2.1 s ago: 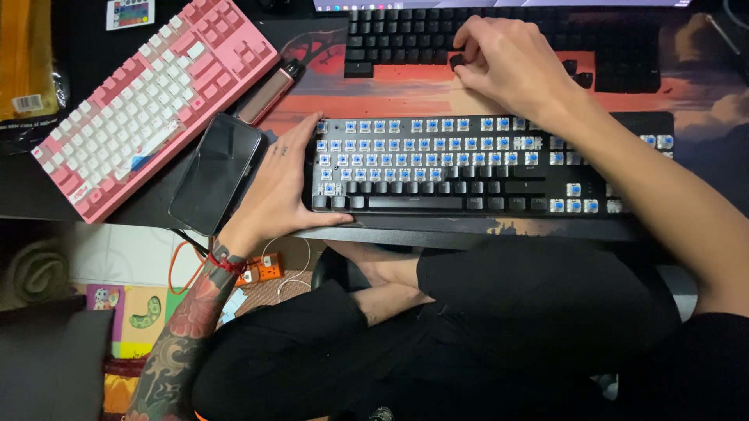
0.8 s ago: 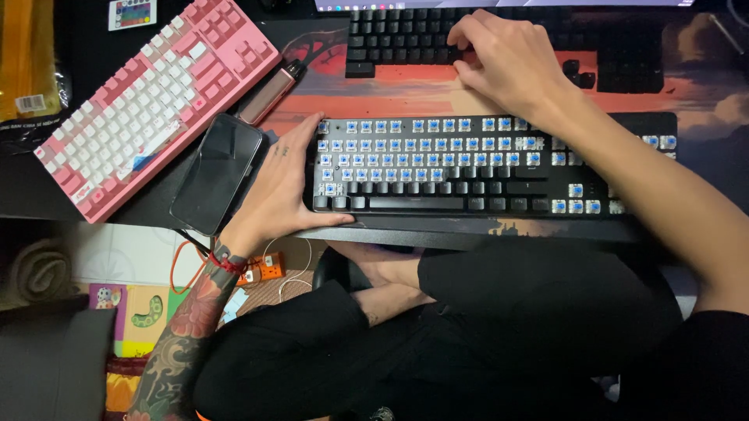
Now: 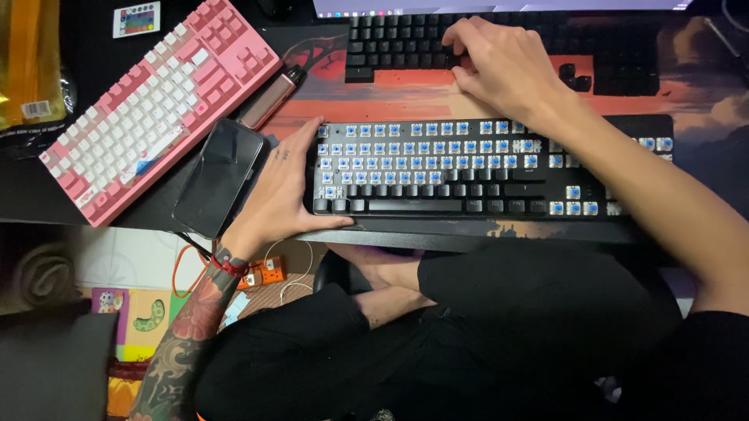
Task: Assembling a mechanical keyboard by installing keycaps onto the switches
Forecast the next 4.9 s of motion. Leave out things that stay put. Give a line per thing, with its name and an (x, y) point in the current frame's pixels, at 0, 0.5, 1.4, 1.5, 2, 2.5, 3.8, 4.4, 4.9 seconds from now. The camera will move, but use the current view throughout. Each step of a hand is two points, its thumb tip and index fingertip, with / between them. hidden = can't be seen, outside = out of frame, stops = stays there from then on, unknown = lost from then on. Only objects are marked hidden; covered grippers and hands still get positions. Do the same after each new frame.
black keycap: (451, 175) (451, 175) (451, 178) (452, 176) (449, 172) (482, 67) (471, 59) stops
right hand: (461, 65)/(454, 40) (464, 64)/(454, 33) (458, 190)/(455, 178) (457, 191)/(452, 180) (454, 199)/(464, 171) (489, 74)/(470, 49) (479, 65)/(477, 47) (479, 66)/(474, 46) (471, 115)/(467, 105)

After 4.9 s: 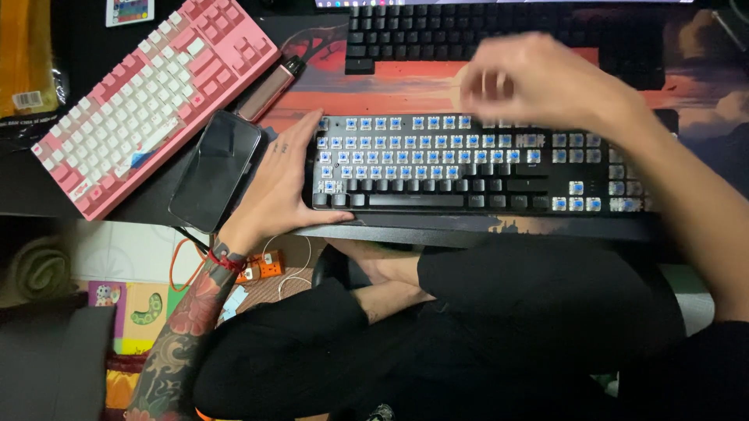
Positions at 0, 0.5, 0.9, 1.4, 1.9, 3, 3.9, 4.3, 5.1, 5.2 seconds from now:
black keycap: (468, 170) (465, 169) (465, 142) (495, 51) (488, 49) (485, 51) (490, 56) stops
black keycap: (485, 170) (485, 170) (485, 170) (485, 170) (485, 170) (485, 170) (486, 165) (514, 55) (501, 55) (502, 54)
right hand: (473, 107)/(469, 96) (476, 183)/(472, 165) (474, 156)/(465, 145) (500, 58)/(500, 39) (494, 58)/(495, 35) (493, 58)/(492, 32) (501, 176)/(495, 163) (521, 66)/(517, 28) (510, 61)/(507, 42) (510, 60)/(505, 42)

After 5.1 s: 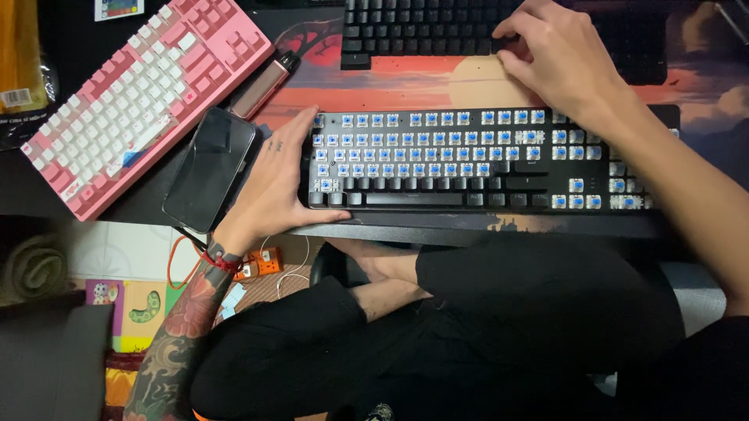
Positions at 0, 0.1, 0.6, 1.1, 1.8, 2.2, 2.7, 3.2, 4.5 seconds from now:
black keycap: (500, 167) (500, 167) (500, 167) (500, 167) (496, 167) (500, 140) (517, 53) (512, 48) (511, 46)
right hand: (507, 52)/(504, 32) (508, 51)/(502, 33) (506, 54)/(503, 24) (505, 54)/(504, 32) (503, 182)/(498, 158) (506, 156)/(497, 139) (520, 63)/(521, 42) (516, 57)/(518, 33) (526, 179)/(515, 157)

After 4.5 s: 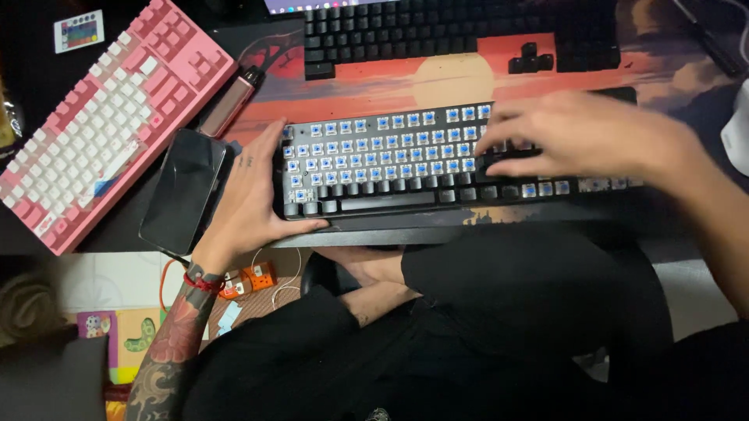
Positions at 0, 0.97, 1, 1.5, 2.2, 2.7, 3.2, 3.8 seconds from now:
wide black keycap: (494, 160) (494, 158) (494, 158) (505, 109) (504, 36) (497, 42) stops
right hand: (499, 172)/(487, 151) (499, 179)/(483, 147) (496, 182)/(483, 147) (505, 130)/(491, 114) (504, 47)/(497, 23) (504, 50)/(503, 31) (503, 46)/(500, 24) (503, 48)/(501, 19)

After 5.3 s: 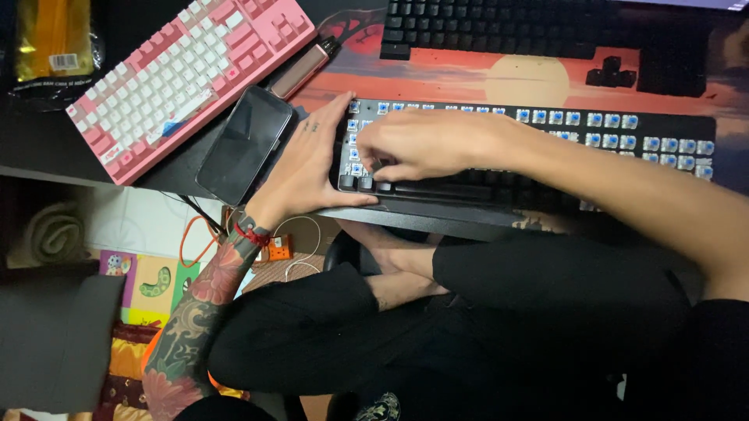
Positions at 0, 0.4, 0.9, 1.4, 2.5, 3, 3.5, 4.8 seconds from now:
black keycap: (377, 167) (440, 58) (434, 60) (433, 66) (430, 62) (422, 58) (419, 56) (416, 57)
right hand: (381, 178)/(378, 166) (439, 67)/(439, 56) (444, 56)/(433, 48) (440, 73)/(430, 56) (441, 71)/(444, 59) (433, 65)/(438, 50) (432, 63)/(435, 49) (395, 190)/(403, 163)

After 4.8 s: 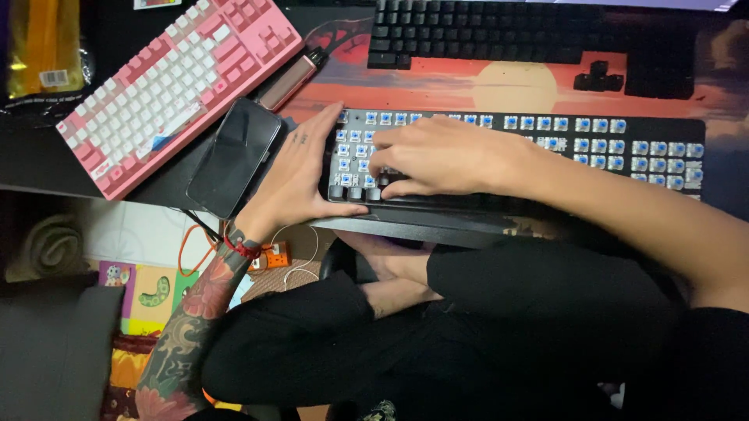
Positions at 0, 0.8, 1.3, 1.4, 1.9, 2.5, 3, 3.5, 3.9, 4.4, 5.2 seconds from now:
black keycap: (384, 179) (385, 142) (423, 62) (423, 61) (418, 60) stops
black keycap: (400, 181) (400, 181) (400, 181) (400, 181) (400, 181) (400, 181) (397, 183) (394, 179) (441, 87) (443, 91) (435, 68)
right hand: (384, 197)/(392, 169) (389, 151)/(377, 143) (428, 67)/(421, 57) (427, 66)/(421, 55) (425, 67)/(418, 45) (419, 69)/(417, 47) (401, 194)/(397, 174) (393, 195)/(396, 174) (441, 99)/(435, 60) (454, 85)/(448, 67) (445, 72)/(440, 65)

